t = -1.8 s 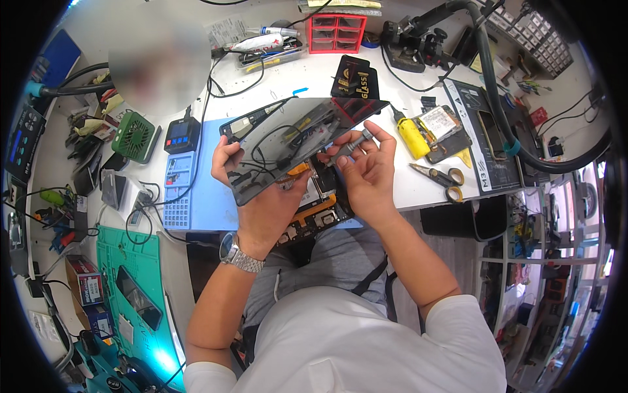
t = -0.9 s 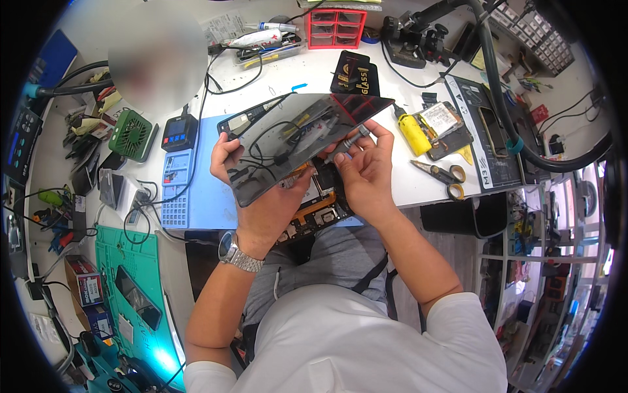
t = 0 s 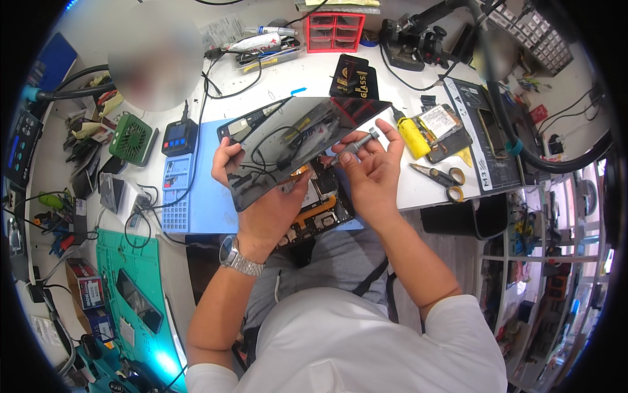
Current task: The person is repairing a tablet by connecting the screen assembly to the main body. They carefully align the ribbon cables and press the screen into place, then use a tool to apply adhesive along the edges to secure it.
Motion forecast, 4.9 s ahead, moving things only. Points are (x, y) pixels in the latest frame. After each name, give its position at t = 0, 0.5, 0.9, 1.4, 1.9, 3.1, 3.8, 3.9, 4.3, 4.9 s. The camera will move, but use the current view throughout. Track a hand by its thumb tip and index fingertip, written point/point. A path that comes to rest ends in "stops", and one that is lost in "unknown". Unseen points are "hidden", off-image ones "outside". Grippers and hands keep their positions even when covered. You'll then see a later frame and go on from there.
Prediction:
grey precision screwdriver: (355, 145) (372, 154) (384, 148) (373, 144) (353, 144) (346, 148) stops
right hand: (342, 155)/(368, 122) (354, 170)/(374, 122) (364, 158)/(400, 124) (354, 152)/(386, 125) (329, 153)/(366, 122) (322, 154)/(357, 122) stops

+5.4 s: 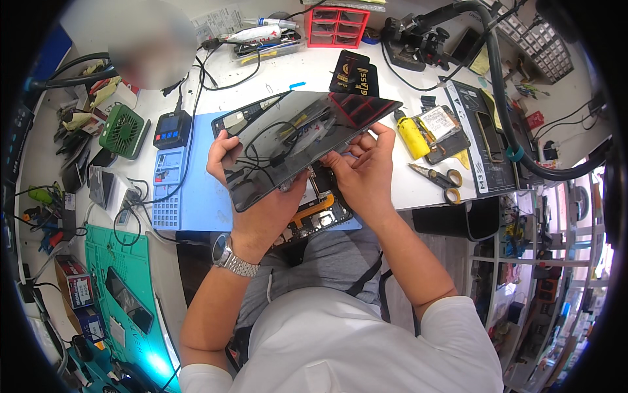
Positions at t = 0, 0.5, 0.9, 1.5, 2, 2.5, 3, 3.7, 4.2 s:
left hand: (301, 176)/(286, 149) (300, 170)/(287, 144) (303, 173)/(291, 146) (296, 174)/(259, 139) (294, 173)/(259, 136) (298, 175)/(271, 141) (298, 174)/(267, 141) (297, 175)/(271, 141) (296, 176)/(275, 141)
right hand: (321, 151)/(358, 121) (320, 154)/(358, 120) (320, 156)/(360, 120) (320, 156)/(359, 118) (322, 149)/(355, 117) (322, 149)/(356, 117) (322, 148)/(355, 118) (322, 153)/(357, 118) (319, 164)/(351, 126)

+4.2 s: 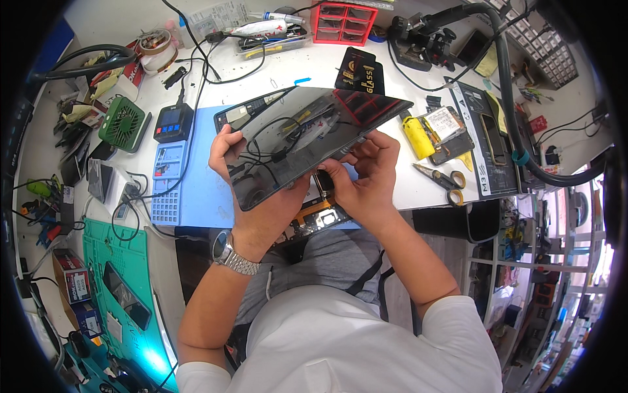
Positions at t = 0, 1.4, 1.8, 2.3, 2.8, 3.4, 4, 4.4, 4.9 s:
glossy black tablet screen: (304, 137) (308, 137) (310, 137) (308, 137) (308, 136) (306, 136) (304, 130) (305, 115) (305, 117)
grey precision screwdriver: (345, 152) hidden hidden hidden (353, 150) (386, 149) (364, 134) (335, 131) (338, 129)
left hand: (300, 173)/(279, 137) (296, 172)/(298, 149) (296, 170)/(296, 144) (295, 172)/(280, 133) (297, 171)/(255, 127) (308, 170)/(277, 135) (290, 164)/(276, 134) (286, 171)/(247, 128) (287, 164)/(257, 129)
right hand: (324, 162)/(357, 124) (331, 160)/(331, 146) (329, 164)/(329, 147) (324, 167)/(328, 150) (340, 162)/(370, 126) (368, 155)/(401, 130) (343, 147)/(380, 112) (319, 146)/(354, 106) (315, 146)/(353, 108)

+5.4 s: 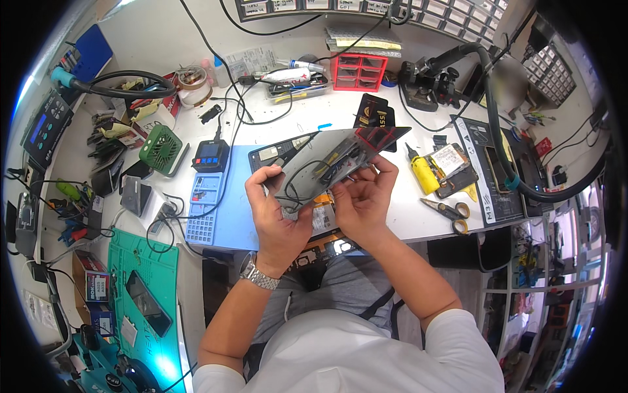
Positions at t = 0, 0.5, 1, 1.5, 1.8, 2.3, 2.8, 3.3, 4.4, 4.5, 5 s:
right hand: (334, 182)/(364, 152) (332, 182)/(365, 153) (333, 183)/(365, 154) (346, 183)/(365, 153) (347, 181)/(363, 153) (347, 182)/(358, 157) (344, 179)/(346, 167) (345, 175)/(347, 162) (341, 181)/(344, 166) (344, 180)/(347, 167) (348, 176)/(349, 164)

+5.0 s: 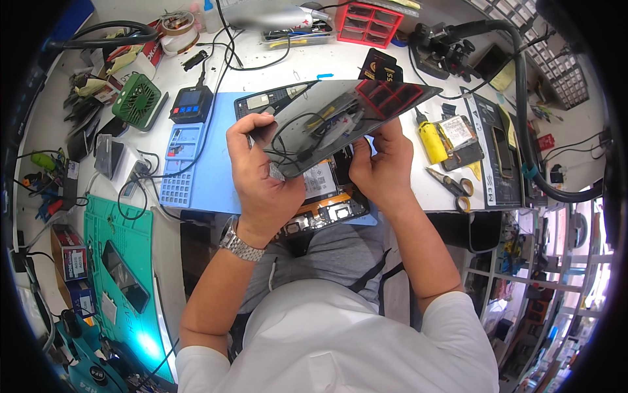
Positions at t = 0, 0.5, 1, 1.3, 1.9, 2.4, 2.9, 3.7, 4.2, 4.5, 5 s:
glossy black tablet screen: (336, 118) (341, 114) (333, 118) (325, 118) (307, 118) (323, 143) (303, 165) (317, 157) (315, 140) (314, 139) (170, 186)
open tablet body with exposed electronics: (310, 175) (310, 175) (307, 180) (306, 174) (308, 163) (321, 201) (296, 161) (313, 149) (314, 139) (313, 138) (165, 176)
grey precision screwdriver: hidden hidden (352, 176) (336, 221) (323, 224) (449, 163) (385, 193) (410, 175) (417, 179) (421, 181) (430, 186)
left hand: (288, 155)/(274, 116) (296, 157)/(286, 122) (286, 153)/(273, 118) (284, 154)/(271, 121) (281, 147)/(271, 124) (292, 165)/(282, 142) (287, 206)/(278, 182) (280, 210)/(264, 180) (309, 185)/(305, 156) (289, 212)/(280, 176) (139, 262)/(129, 219)
right hand: (351, 133)/(354, 119) (357, 138)/(356, 110) (335, 204)/(329, 186) (330, 230)/(326, 218) (320, 239)/(323, 227) (414, 182)/(429, 154) (375, 217)/(366, 190) (398, 199)/(385, 171) (389, 176)/(397, 147) (391, 171)/(406, 139) (395, 204)/(408, 180)

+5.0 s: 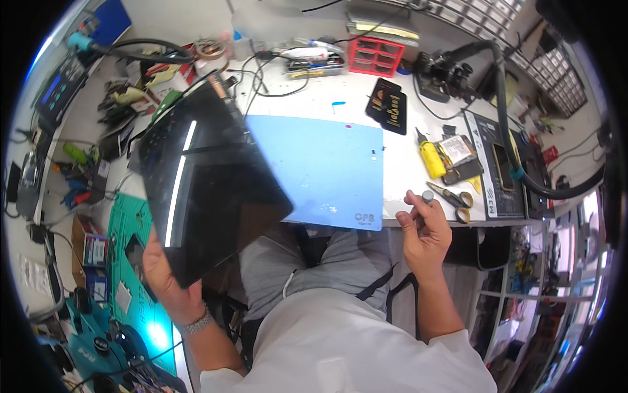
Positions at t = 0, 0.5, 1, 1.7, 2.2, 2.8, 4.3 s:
glossy black tablet screen: (206, 187) (143, 185) (245, 187) (283, 184) (298, 187) (312, 175) (313, 169)
open tablet body with exposed electronics: (201, 179) (142, 178) (248, 179) (283, 176) (295, 178) (310, 171) (309, 166)
grey precision screwdriver: (428, 197) (439, 200) (451, 182) (465, 182) (473, 182) hidden (383, 203)
yellow squeeze bottle: (432, 158) (432, 158) (435, 159) (493, 169) stops
left hand: (170, 246)/(165, 210) (125, 256)/(121, 231) (222, 252)/(224, 229) (260, 232)/(257, 204) (272, 231)/(266, 200) (286, 231)/(275, 195) (201, 133)/(201, 136)
right hand: (398, 214)/(408, 193) (436, 203)/(443, 186) (440, 179)/(452, 169) (483, 178)/(495, 169) (462, 184)/(470, 172) (369, 230)/(366, 204) (361, 207)/(368, 173)

